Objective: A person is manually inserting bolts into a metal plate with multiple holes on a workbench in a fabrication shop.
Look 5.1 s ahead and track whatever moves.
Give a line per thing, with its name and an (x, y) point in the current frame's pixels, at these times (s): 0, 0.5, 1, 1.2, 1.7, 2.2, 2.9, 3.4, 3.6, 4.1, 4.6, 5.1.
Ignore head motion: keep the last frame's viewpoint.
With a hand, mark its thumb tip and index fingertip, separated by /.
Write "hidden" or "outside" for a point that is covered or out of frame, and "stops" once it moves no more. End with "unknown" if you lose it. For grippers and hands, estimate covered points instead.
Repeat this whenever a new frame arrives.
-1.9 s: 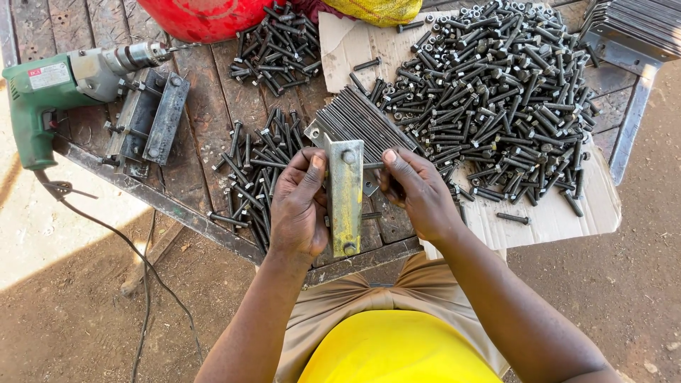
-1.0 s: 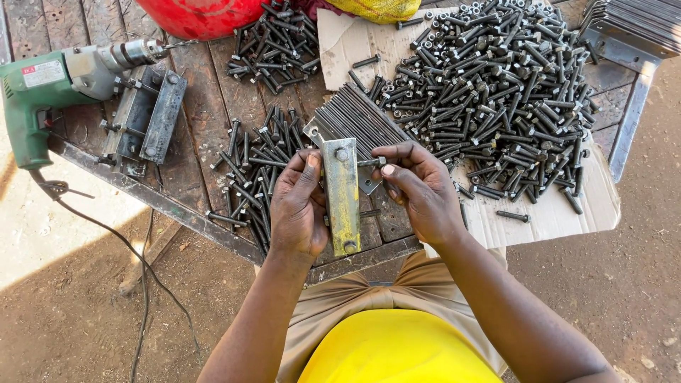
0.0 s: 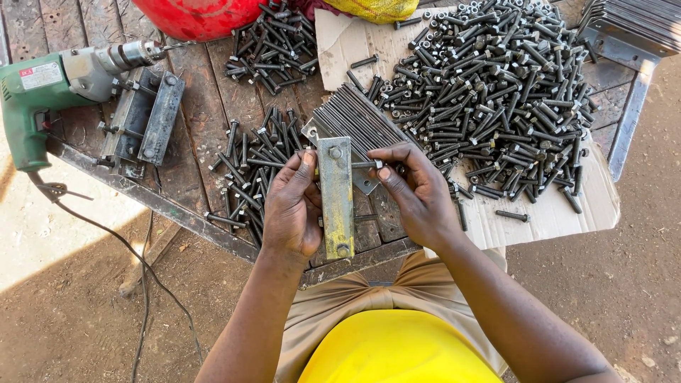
metal angle bracket with bolts: (336, 197) (336, 195) (335, 199) (336, 199) (343, 203) (340, 203) (330, 184) (325, 175) (326, 175) (322, 186) (320, 193) (330, 195)
small steel hex nut: (379, 164) (378, 162) (379, 167) (377, 168) (387, 171) (380, 173) (353, 149) (334, 142) (334, 143) (339, 148) (338, 154) (352, 154)
small steel hex nut: hidden hidden hidden hidden hidden hidden hidden (385, 187) (384, 187) (376, 189) (375, 206) (385, 209)
left hand: (310, 158)/(320, 157) (310, 156)/(321, 154) (312, 162)/(324, 161) (311, 158)/(324, 155) (318, 164)/(329, 163) (315, 165)/(325, 164) (296, 153)/(316, 147) (285, 155)/(305, 150) (291, 153)/(309, 152) (290, 156)/(309, 148) (290, 158)/(308, 158) (299, 158)/(320, 159)
right hand: (386, 169)/(376, 155) (382, 170)/(374, 154) (386, 169)/(378, 159) (386, 172)/(379, 160) (403, 161)/(386, 174) (393, 174)/(386, 173) (390, 178)/(384, 147) (387, 199)/(372, 165) (383, 194)/(370, 167) (376, 199)/(368, 179) (375, 208)/(372, 194) (388, 199)/(380, 209)

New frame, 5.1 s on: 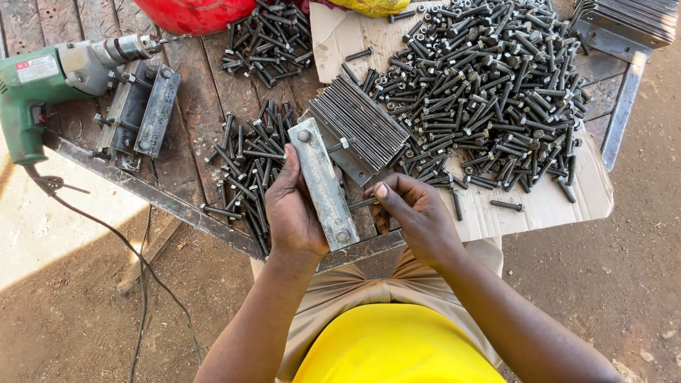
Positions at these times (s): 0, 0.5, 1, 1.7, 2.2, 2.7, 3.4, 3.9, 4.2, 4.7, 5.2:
metal angle bracket with bolts: (322, 184) (318, 178) (322, 179) (335, 195) (338, 204) (336, 185) (342, 180) (334, 204) (326, 186) (175, 102) (125, 88)
small steel hex nut: (344, 143) (338, 138) (341, 139) (360, 155) (368, 162) (366, 143) (366, 140) (349, 153) hidden hidden hidden
small steel hex nut: (378, 198) (377, 193) (382, 190) (389, 212) (394, 220) (392, 207) (386, 201) (379, 230) hidden hidden hidden
left hand: (292, 147)/(312, 148) (291, 143)/(309, 143) (293, 142)/(314, 146) (308, 159)/(326, 157) (310, 165)/(330, 165) (306, 144)/(330, 147) (309, 144)/(329, 143) (313, 146)/(340, 168) (334, 151)/(311, 143) (199, 136)/(157, 102) (136, 108)/(128, 100)
right hand: (381, 188)/(373, 198) (376, 205)/(377, 186) (381, 199)/(379, 183) (391, 202)/(383, 227) (397, 229)/(391, 223) (398, 205)/(393, 201) (396, 192)/(384, 188) (389, 224)/(370, 218) (334, 244)/(346, 183) (196, 161)/(208, 119) (142, 141)/(128, 108)

